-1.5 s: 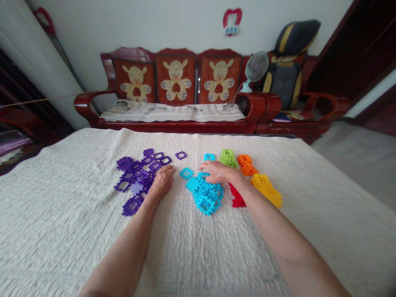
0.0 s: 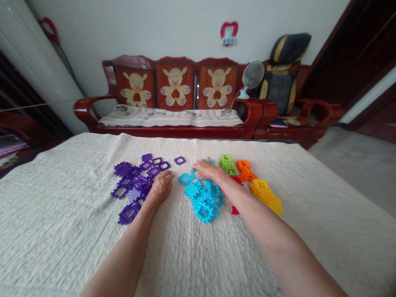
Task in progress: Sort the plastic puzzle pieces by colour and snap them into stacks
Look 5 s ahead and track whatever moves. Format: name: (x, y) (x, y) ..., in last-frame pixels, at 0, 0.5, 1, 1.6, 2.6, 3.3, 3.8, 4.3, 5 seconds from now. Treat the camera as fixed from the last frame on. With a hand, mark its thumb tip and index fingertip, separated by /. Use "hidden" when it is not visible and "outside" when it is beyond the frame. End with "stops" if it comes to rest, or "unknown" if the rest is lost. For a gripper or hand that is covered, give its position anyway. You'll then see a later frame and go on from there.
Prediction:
light blue square frame piece: (195, 174) (194, 174) (206, 162) stops
left hand: (170, 179)/(175, 176) (170, 180)/(176, 176) (170, 179)/(176, 176) (170, 179)/(175, 178) (157, 197)/(161, 194) (153, 197)/(157, 196) stops
right hand: (199, 174)/(193, 174) (199, 177)/(194, 175) (210, 163)/(206, 159) (213, 191)/(205, 180) (204, 210)/(204, 196) (204, 211)/(203, 197) (204, 210)/(202, 198) (204, 209)/(203, 197) (209, 208)/(203, 197)

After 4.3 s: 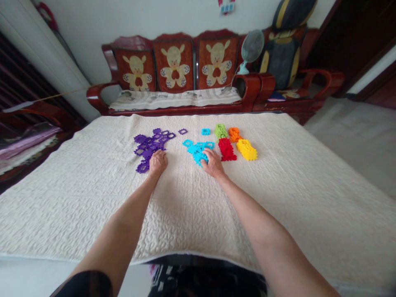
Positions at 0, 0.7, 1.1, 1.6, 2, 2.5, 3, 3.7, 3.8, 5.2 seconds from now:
purple square frame piece: (143, 167) (143, 167) (143, 167) (141, 159) (152, 147) hidden hidden hidden hidden hidden
left hand: (164, 156)/(167, 156) (164, 156)/(167, 157) (164, 156)/(168, 155) (148, 154)/(142, 152) (152, 144)/(152, 143) (156, 154)/(152, 153) (155, 153)/(154, 150) (163, 148)/(159, 146) stops
right hand: (202, 160)/(201, 153) (205, 159)/(201, 153) (205, 159)/(201, 154) (205, 159)/(202, 153) (205, 159)/(202, 153) (205, 159)/(202, 153) (205, 159)/(202, 153) (205, 160)/(205, 151) (205, 161)/(204, 153) (204, 140)/(203, 142)

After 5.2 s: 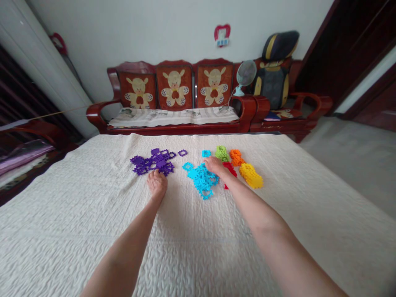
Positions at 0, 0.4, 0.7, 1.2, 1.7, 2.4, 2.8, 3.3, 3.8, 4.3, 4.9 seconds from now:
light blue square frame piece: hidden hidden (204, 168) (204, 160) (205, 152) (207, 153) (207, 153) (207, 153) (207, 153) (207, 153) hidden
light blue square frame piece: (188, 167) (188, 167) (188, 167) (188, 167) (188, 167) (188, 167) (186, 167) (198, 163) (202, 174) (202, 171) (206, 152)

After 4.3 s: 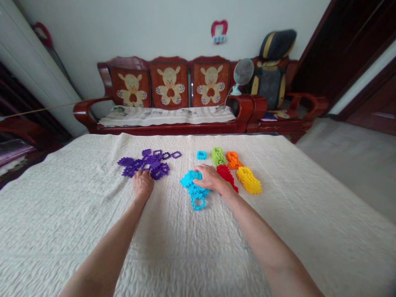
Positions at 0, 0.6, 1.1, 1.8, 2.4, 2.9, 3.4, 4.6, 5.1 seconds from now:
light blue square frame piece: (196, 175) (201, 154) (201, 154) (201, 154) (201, 154) (201, 154) (201, 154) hidden hidden
light blue solid puzzle piece: hidden hidden hidden hidden (188, 193) (188, 193) (186, 194) (200, 152) (200, 154)
pile of light blue puzzle pieces: (196, 189) (196, 189) (196, 189) (200, 200) (201, 210) (200, 212) (201, 216) stops
left hand: (148, 176)/(150, 172) (148, 176)/(150, 172) (149, 175)/(150, 172) (147, 179)/(151, 175) (145, 183)/(148, 180) (145, 183)/(148, 181) (145, 183)/(149, 181) (145, 178)/(146, 177) (144, 179)/(146, 177)
right hand: (195, 179)/(193, 171) (203, 155)/(201, 149) (196, 176)/(196, 170) (196, 188)/(196, 180) (205, 194)/(199, 183) (203, 196)/(202, 184) (191, 203)/(187, 192) (202, 154)/(201, 150) (196, 176)/(191, 171)

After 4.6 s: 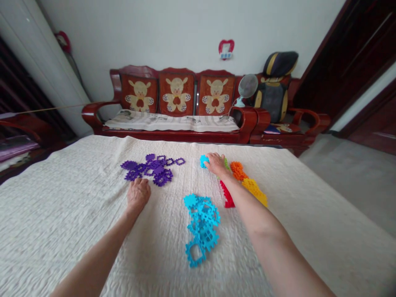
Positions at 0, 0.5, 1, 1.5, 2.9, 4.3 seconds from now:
light blue solid puzzle piece: (191, 200) (191, 200) (193, 200) (194, 193) (203, 161) (206, 163)
right hand: (206, 162)/(206, 158) (200, 184)/(195, 179) (194, 206)/(190, 195) (197, 199)/(193, 186) (205, 165)/(204, 157) (210, 187)/(205, 183)

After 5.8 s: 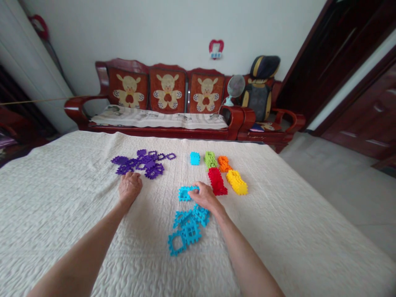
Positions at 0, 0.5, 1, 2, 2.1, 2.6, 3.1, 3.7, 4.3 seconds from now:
light blue square frame piece: (185, 194) (186, 193) (185, 195) (182, 201) (182, 201) (182, 201) (186, 190) (194, 157) (194, 158)
right hand: (192, 192)/(192, 186) (193, 192)/(192, 189) (178, 198)/(173, 199) (222, 186)/(222, 195) (219, 187)/(219, 196) (183, 207)/(180, 195) (186, 195)/(183, 183) (197, 165)/(192, 155) (189, 191)/(186, 185)

